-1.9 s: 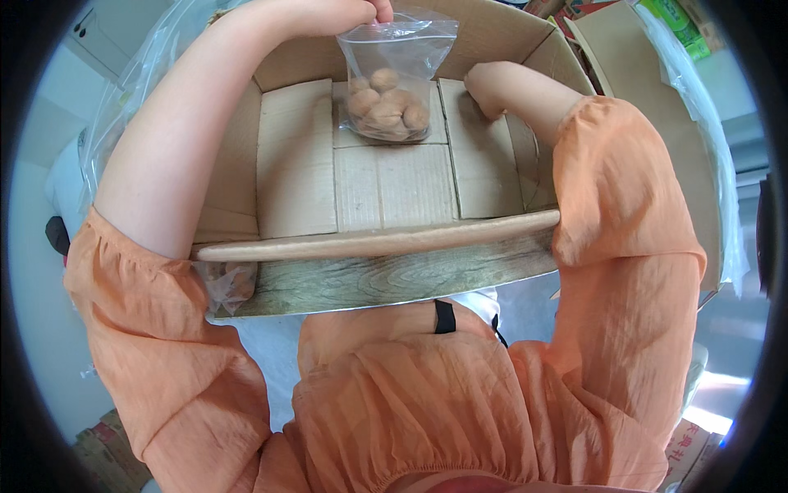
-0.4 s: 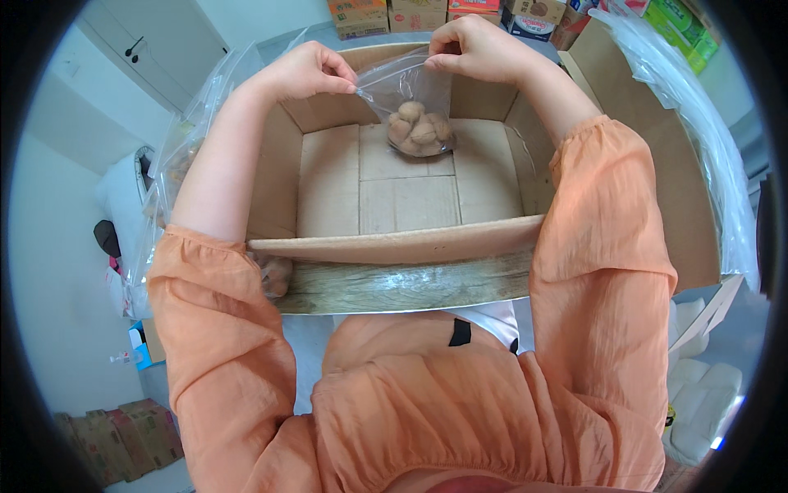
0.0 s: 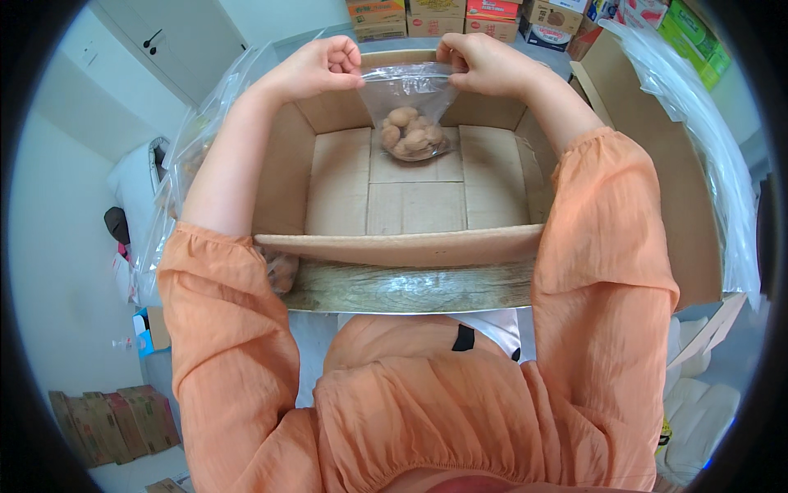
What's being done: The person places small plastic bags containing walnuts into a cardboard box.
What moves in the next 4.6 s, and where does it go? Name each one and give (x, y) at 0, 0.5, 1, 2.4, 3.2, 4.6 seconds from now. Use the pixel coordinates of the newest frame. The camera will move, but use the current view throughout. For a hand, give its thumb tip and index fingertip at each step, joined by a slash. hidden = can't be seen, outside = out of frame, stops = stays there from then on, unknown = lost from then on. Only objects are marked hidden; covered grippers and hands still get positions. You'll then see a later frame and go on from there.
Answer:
left hand: (363, 77)/(360, 75) (363, 85)/(358, 88) (387, 89)/(381, 89) (396, 92)/(393, 89) (381, 88)/(369, 91) (383, 88)/(367, 84)
right hand: (455, 74)/(452, 63) (461, 75)/(461, 67) (411, 92)/(412, 81) (418, 87)/(425, 83) (449, 84)/(456, 79) (447, 71)/(469, 68)

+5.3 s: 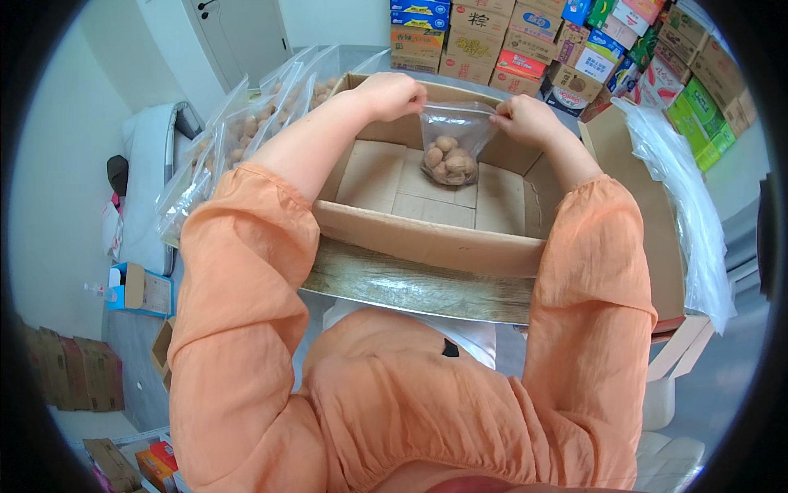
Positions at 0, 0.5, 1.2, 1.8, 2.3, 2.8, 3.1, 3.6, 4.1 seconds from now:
clear zip bag of walnuts: (452, 148) (453, 160) (457, 161) (454, 159) (451, 152) (437, 158) (436, 173) (424, 175) (422, 171)
left hand: (420, 108)/(415, 106) (436, 126)/(432, 122) (453, 124)/(450, 123) (435, 119)/(430, 119) (408, 115)/(403, 116) (403, 130)/(403, 129) (392, 243)/(405, 225) (364, 334)/(369, 325) (330, 319)/(331, 319)
right hand: (492, 119)/(498, 119) (452, 120)/(451, 116) (467, 125)/(473, 118) (497, 121)/(500, 120) (517, 127)/(519, 129) (454, 136)/(444, 112) (445, 160)/(448, 153) (425, 167)/(428, 159) (436, 180)/(431, 169)

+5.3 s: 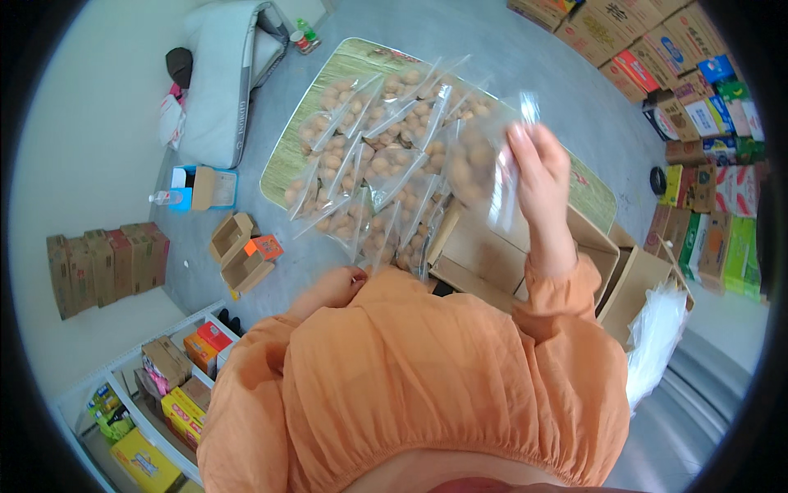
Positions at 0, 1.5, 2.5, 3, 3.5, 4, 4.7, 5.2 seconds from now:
clear zip bag of walnuts: (486, 163) (432, 202) stops
left hand: (362, 283)/(363, 280) (324, 227)/(321, 209) (307, 229)/(307, 217) (301, 226)/(303, 216) (307, 227)/(308, 218) (321, 222)/(322, 213) (317, 232)/(321, 223) (317, 231)/(322, 223)
right hand: (512, 130)/(505, 142) (419, 238)/(413, 223) (388, 271)/(380, 252) (391, 272)/(392, 258) (333, 230)/(328, 208) (357, 240)/(357, 220) (405, 255)/(403, 242) (341, 246)/(337, 226)

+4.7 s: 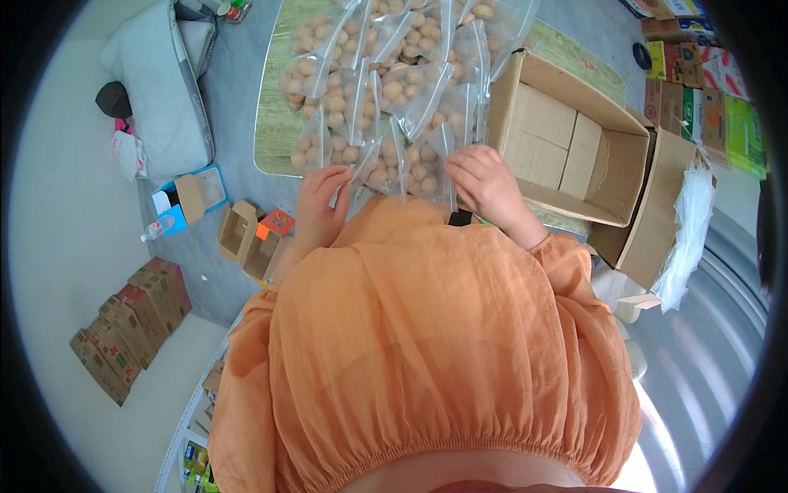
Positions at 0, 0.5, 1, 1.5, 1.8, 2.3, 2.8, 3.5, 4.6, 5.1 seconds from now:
left hand: (346, 188)/(348, 177) (347, 187)/(352, 177) (349, 148)/(358, 129) (347, 141)/(355, 124) (330, 126)/(344, 99) (320, 125)/(332, 97) (322, 125)/(331, 98) (366, 113)/(333, 83) (359, 120)/(340, 91) (361, 123)/(339, 92)
right hand: (456, 180)/(451, 167) (382, 193)/(370, 173) (397, 181)/(389, 161) (415, 157)/(417, 133) (416, 159)/(418, 136) (434, 191)/(424, 177) (396, 192)/(372, 173) (427, 158)/(428, 129) (447, 110)/(455, 85) (431, 80)/(440, 52)

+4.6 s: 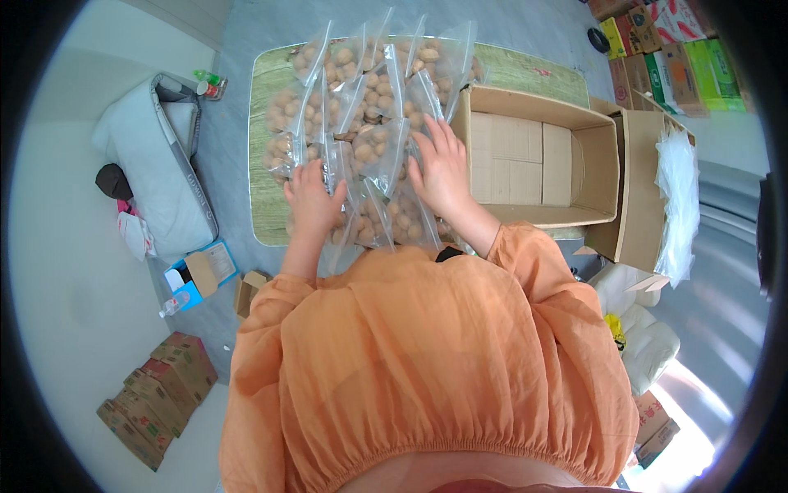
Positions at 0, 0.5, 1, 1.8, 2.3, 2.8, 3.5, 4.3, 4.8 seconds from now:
clear zip bag of walnuts: hidden hidden hidden hidden hidden (320, 216) (271, 197) (486, 139) (492, 135)
clear zip bag of walnuts: (342, 228) (342, 228) (342, 228) (342, 228) (342, 228) (342, 228) (380, 202) (509, 138) (504, 132)
left hand: (341, 185)/(319, 161) (344, 188)/(318, 163) (357, 153)/(343, 118) (376, 96)/(371, 72) (360, 118)/(353, 90) (319, 230)/(305, 218) (258, 221)/(256, 180) (471, 158)/(474, 129) (471, 155)/(477, 130)
right hand: (414, 161)/(417, 136) (396, 135)/(399, 107) (399, 137)/(402, 110) (401, 145)/(402, 117) (420, 148)/(420, 122) (391, 201)/(383, 190) (432, 163)/(416, 157) (513, 130)/(504, 136) (503, 125)/(496, 127)

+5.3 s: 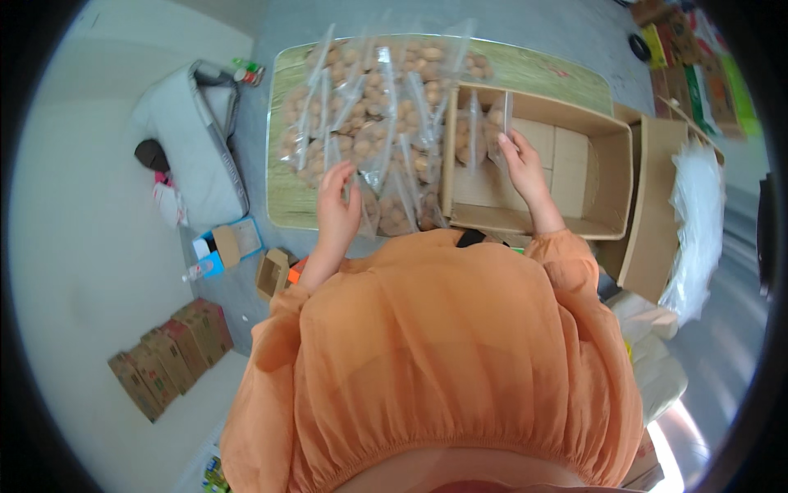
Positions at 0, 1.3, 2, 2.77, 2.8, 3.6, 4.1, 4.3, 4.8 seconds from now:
clear zip bag of walnuts: (300, 108) (302, 102) (570, 143) (521, 138) (521, 137) (520, 136) (520, 136) (520, 136) hidden
clear zip bag of walnuts: (324, 111) (317, 107) (585, 147) (546, 134) (547, 134) (543, 132) (544, 133) (542, 138) hidden
clear zip bag of walnuts: (295, 148) (295, 148) (295, 148) (295, 148) (295, 148) (296, 149) (304, 146) (295, 152) (559, 136)
left hand: (354, 184)/(352, 168) (267, 98)/(268, 97) (553, 119)/(554, 119) (513, 139)/(514, 132) (512, 139)/(513, 133) (291, 159)/(290, 150) (309, 167)/(301, 160) (271, 143)/(272, 143) (557, 137)/(560, 127)
right hand: (499, 137)/(497, 130) (484, 154)/(490, 144) (482, 157)/(481, 144) (539, 141)/(541, 136) (542, 138)/(543, 131) (539, 144)/(550, 135) (529, 150)/(542, 140) (531, 155)/(545, 141) (509, 183)/(585, 151)

